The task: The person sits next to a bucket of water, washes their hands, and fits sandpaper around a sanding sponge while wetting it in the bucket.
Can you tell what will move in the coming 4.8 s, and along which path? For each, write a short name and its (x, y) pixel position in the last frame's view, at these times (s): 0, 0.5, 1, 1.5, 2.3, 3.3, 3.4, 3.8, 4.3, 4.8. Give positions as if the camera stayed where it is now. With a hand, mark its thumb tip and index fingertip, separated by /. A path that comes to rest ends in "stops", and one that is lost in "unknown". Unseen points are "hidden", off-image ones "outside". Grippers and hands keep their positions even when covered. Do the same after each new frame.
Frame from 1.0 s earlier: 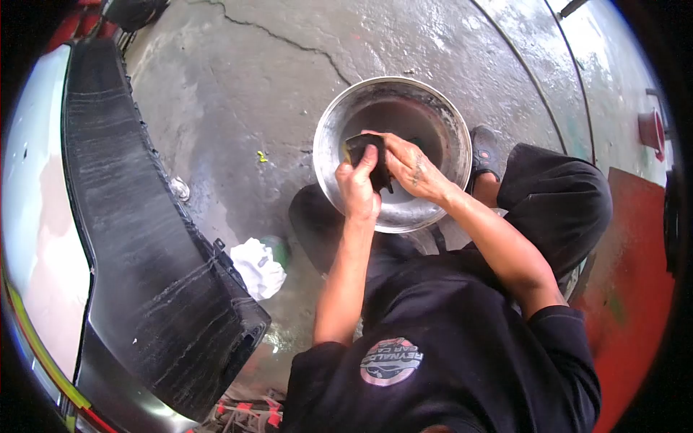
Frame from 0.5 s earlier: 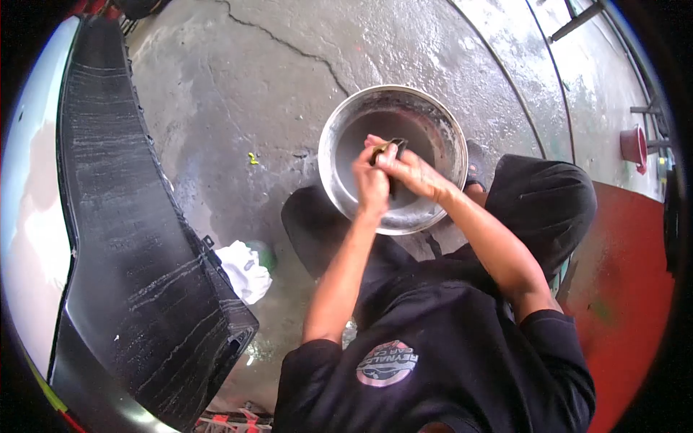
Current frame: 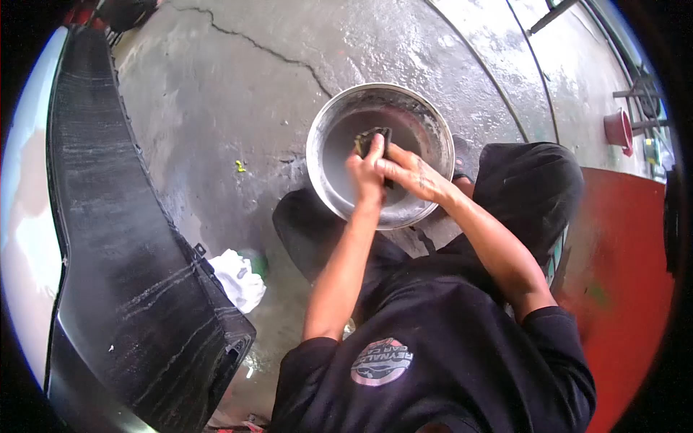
yellow sanding sponge wrapped in black sandpaper: (375, 152) (362, 149) (347, 147) (364, 153) (344, 163) (384, 139) (393, 132) (379, 120) (392, 115) (401, 120)
left hand: (376, 138)/(380, 141) (370, 131)/(377, 136) (341, 132)/(352, 131) (365, 135)/(368, 142) (333, 147)/(344, 151) (381, 123)/(376, 117) (392, 116)/(386, 108) (374, 102)/(378, 106) (389, 98)/(394, 102) (401, 106)/(401, 103)
right hand: (377, 167)/(380, 151) (419, 182)/(402, 136) (418, 180)/(390, 151) (413, 187)/(390, 169) (416, 178)/(395, 147) (436, 97)/(405, 107) (438, 104)/(411, 111) (424, 132)/(391, 121) (435, 140)/(399, 118) (443, 133)/(405, 107)

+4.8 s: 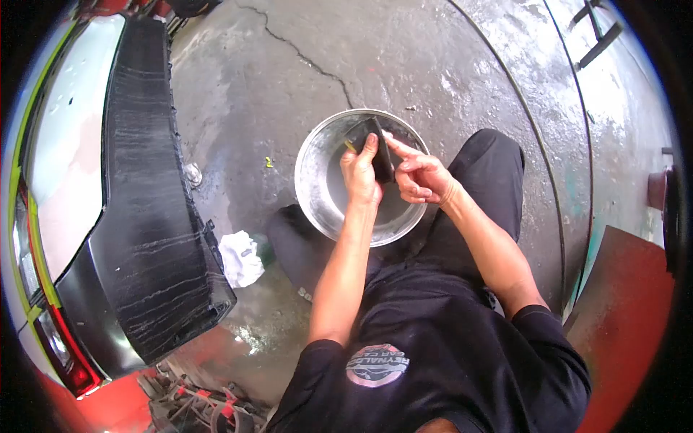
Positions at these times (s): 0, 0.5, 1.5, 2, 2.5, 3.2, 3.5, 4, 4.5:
yellow sanding sponge wrapped in black sandpaper: (370, 148) (353, 159) (339, 205) (320, 186) (367, 159) (366, 171) (366, 173) (364, 165) (379, 178)
left hand: (371, 135)/(375, 132) (339, 138)/(355, 139) (344, 190)/(350, 196) (316, 175)/(325, 176) (356, 144)/(364, 143) (367, 153)/(367, 150) (364, 155)/(365, 158) (364, 148)/(366, 149) (376, 159)/(377, 159)
right hand: (406, 165)/(379, 136) (390, 184)/(360, 157) (378, 200)/(344, 204) (405, 142)/(383, 123) (410, 146)/(380, 138) (389, 163)/(379, 136) stops

